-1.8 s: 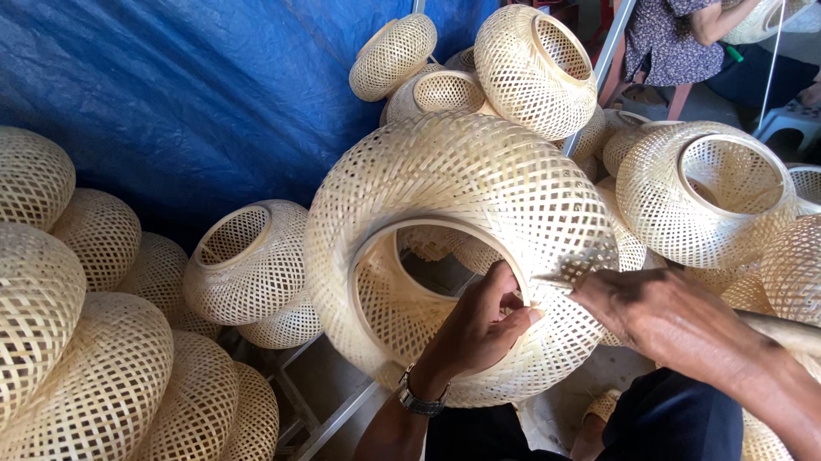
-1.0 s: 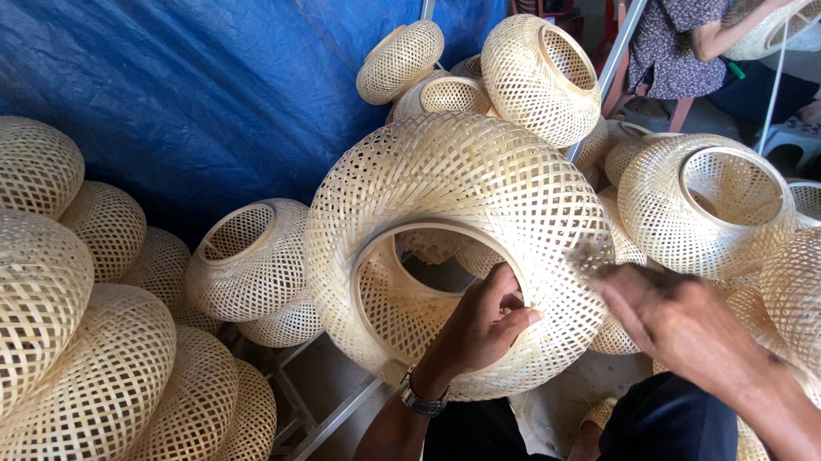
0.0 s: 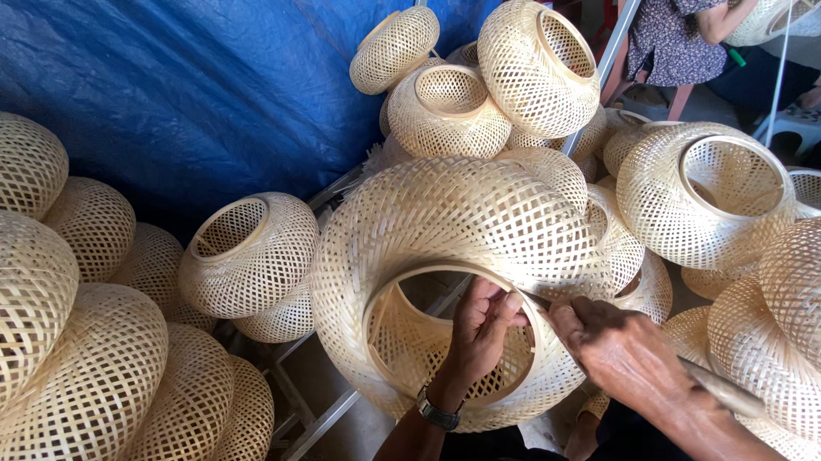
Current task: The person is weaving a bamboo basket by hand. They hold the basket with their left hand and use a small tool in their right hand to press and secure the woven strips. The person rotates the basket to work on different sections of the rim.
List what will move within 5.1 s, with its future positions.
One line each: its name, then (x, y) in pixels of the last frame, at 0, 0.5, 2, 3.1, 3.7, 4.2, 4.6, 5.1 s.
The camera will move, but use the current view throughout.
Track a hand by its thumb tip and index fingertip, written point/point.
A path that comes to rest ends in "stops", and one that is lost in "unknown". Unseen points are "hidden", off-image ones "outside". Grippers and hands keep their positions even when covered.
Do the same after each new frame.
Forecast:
round woven bamboo basket: (462, 292) (459, 291) (458, 289) (461, 295) (466, 307) (476, 306) stops
knife with a long handle: (641, 348) (640, 344) (657, 337) (657, 334) (641, 339) (669, 313) (668, 311) (659, 322)
left hand: (515, 296)/(515, 265) (514, 296)/(513, 268) (513, 307)/(516, 280) (510, 303)/(515, 271) (512, 303)/(516, 275) (533, 321)/(512, 267) stops
right hand: (596, 322)/(564, 295) (579, 323)/(563, 303) (578, 326)/(517, 287) (557, 332)/(537, 263) (575, 311)/(523, 274) (559, 326)/(529, 258) (576, 318)/(512, 280) (577, 316)/(543, 304)

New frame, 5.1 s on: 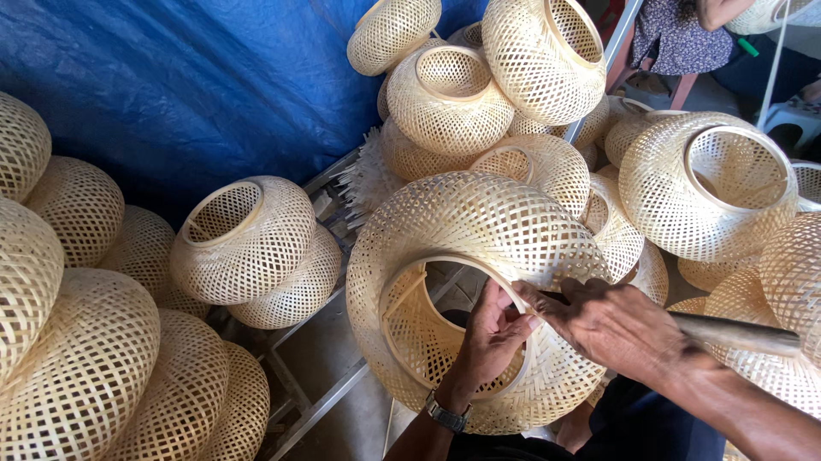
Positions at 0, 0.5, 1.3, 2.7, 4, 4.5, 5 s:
round woven bamboo basket: (478, 301) (482, 302) (512, 258) (475, 264) (464, 263) (469, 266) (483, 277)
knife with a long handle: (667, 320) (644, 271) (652, 386) (585, 256) (573, 245) (619, 259) (634, 306)
left hand: (535, 317)/(513, 261) (540, 323)/(520, 268) (546, 259)/(555, 245) (541, 308)/(544, 296) (531, 304)/(537, 285) (519, 310)/(525, 293) (441, 238)/(462, 229)
right hand: (582, 312)/(547, 299) (572, 257)/(587, 211) (638, 347)/(645, 347) (539, 264)/(522, 235) (538, 261)/(522, 225) (563, 245)/(576, 211) (570, 283)/(597, 243)

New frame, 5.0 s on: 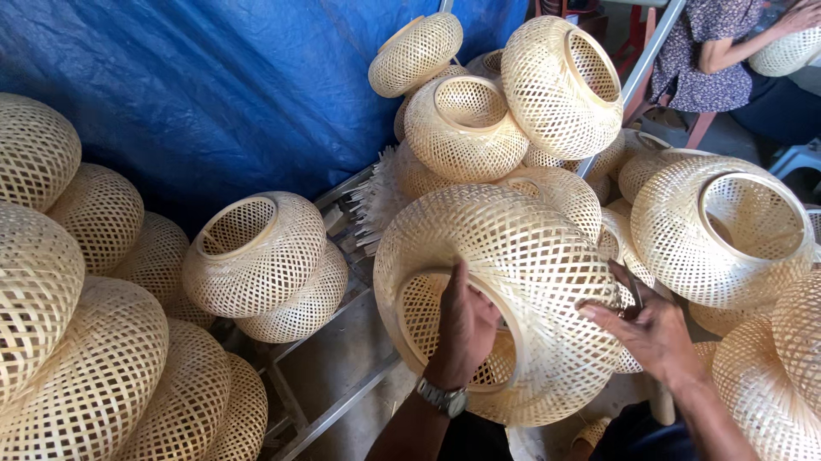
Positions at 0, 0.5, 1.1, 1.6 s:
round woven bamboo basket: (498, 303) (509, 284) (493, 274) (470, 248)
knife with a long handle: (652, 346) (646, 368) (634, 360) (619, 429)
left hand: (459, 263)/(479, 254) (474, 249)/(488, 233) (480, 257)/(487, 244) (544, 287)/(522, 246)
right hand: (586, 317)/(615, 278) (577, 341)/(598, 299) (583, 338)/(591, 313) (590, 397)/(585, 399)

